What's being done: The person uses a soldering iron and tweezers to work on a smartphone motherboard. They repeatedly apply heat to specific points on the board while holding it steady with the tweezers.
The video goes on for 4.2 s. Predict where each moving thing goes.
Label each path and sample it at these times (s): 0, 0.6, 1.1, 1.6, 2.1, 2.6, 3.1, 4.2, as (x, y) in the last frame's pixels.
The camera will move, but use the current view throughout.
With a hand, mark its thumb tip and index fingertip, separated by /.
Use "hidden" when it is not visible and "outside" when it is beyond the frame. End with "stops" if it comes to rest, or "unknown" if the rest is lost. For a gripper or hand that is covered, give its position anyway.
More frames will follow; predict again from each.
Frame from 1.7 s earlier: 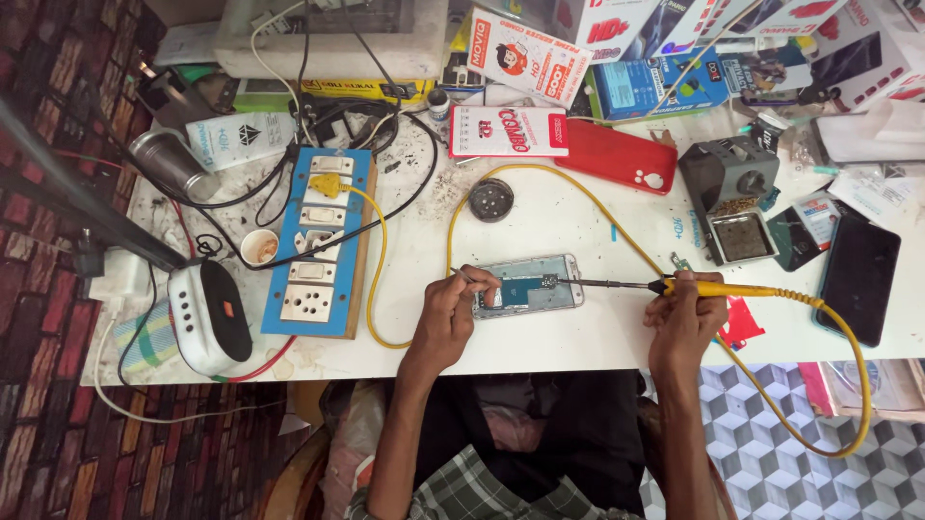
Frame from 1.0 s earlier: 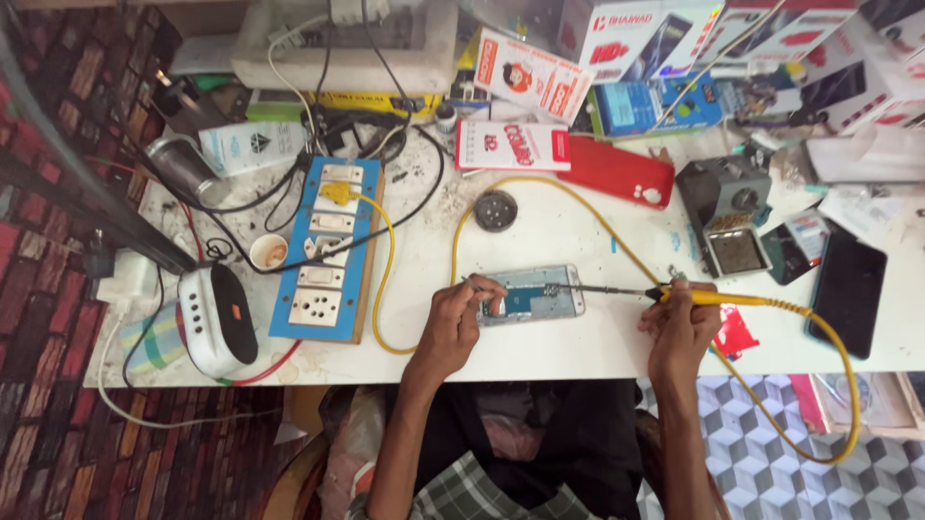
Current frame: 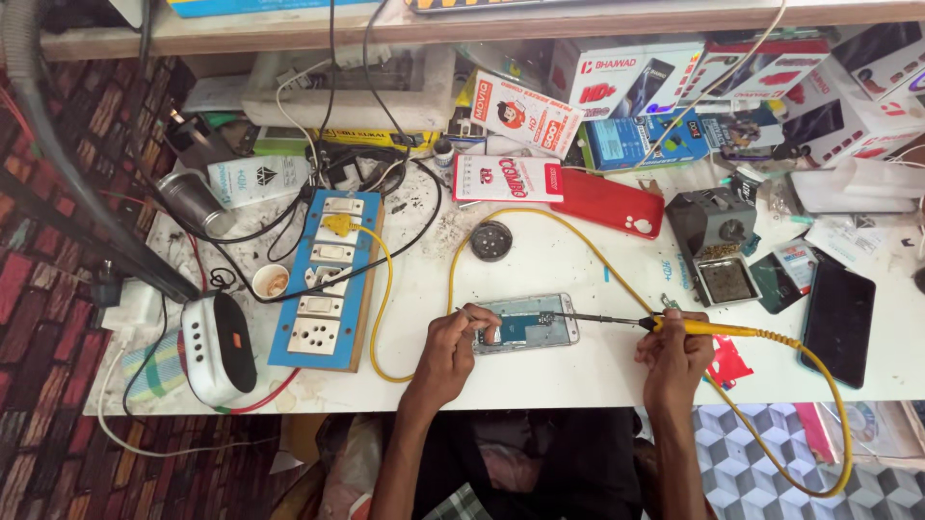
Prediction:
metal tweezers: (471, 319) (473, 319) (476, 319) (477, 322) (474, 321) (468, 315) (467, 309) (470, 298)
left hand: (467, 323)/(492, 322) (467, 329)/(490, 326) (470, 327)/(491, 324) (474, 327)/(494, 325) (476, 326)/(494, 329) (473, 325)/(491, 326) (472, 314)/(492, 310) (478, 301)/(489, 313)

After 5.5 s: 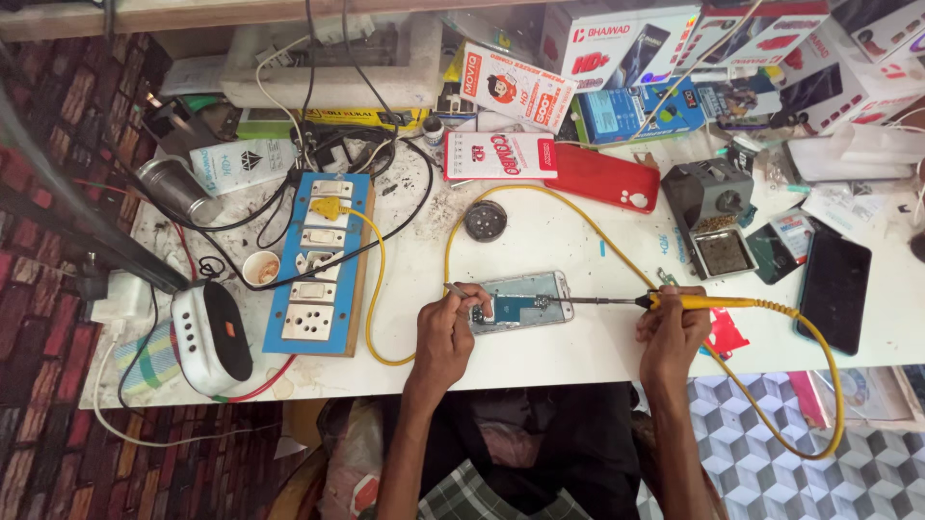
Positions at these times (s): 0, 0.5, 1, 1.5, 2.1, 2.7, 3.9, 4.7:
yellow soldering iron: (672, 300) (676, 308) (675, 307) (668, 307) (670, 309) (656, 309) (658, 304) (665, 302)
metal tweezers: (461, 296) (458, 286) (459, 308) (443, 284) (445, 292) (466, 281) (516, 256) (519, 265)
left hand: (463, 306)/(480, 299) (464, 294)/(483, 288) (460, 313)/(479, 305) (455, 287)/(469, 298) (456, 296)/(471, 297) (467, 282)/(482, 289) (519, 272)/(532, 274) (521, 279)/(535, 277)
right hand: (670, 287)/(664, 297) (673, 294)/(666, 303) (673, 294)/(668, 303) (665, 291)/(658, 302) (670, 293)/(660, 301) (649, 297)/(644, 305) (652, 293)/(647, 301) (665, 290)/(659, 299)

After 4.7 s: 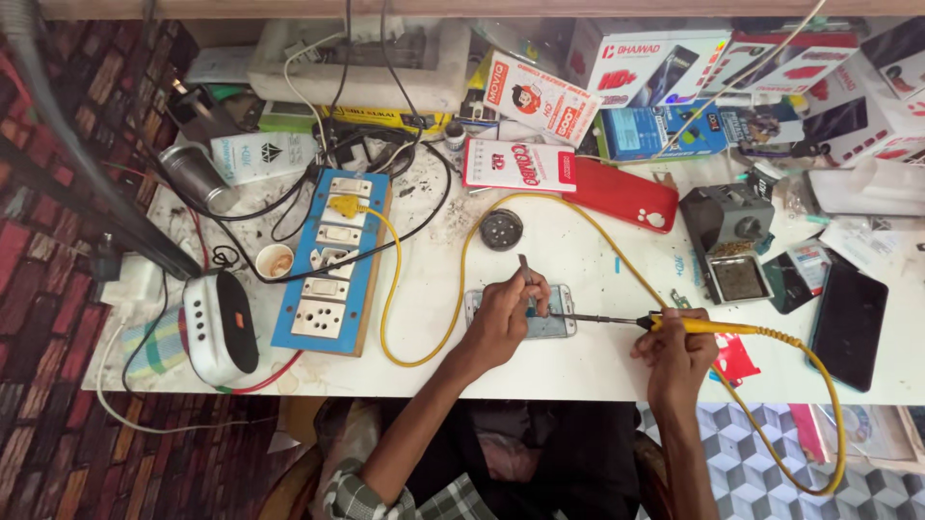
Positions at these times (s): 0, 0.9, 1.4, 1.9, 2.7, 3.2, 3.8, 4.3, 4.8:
yellow soldering iron: (672, 324) (670, 321) (670, 319) (669, 321) (728, 315) (681, 310) (668, 313) stops
right hand: (673, 311)/(666, 319) (671, 309)/(664, 321) (672, 306)/(665, 322) (668, 304)/(660, 317) (746, 303)/(712, 307) (680, 300)/(678, 310) (667, 299)/(664, 311) stops

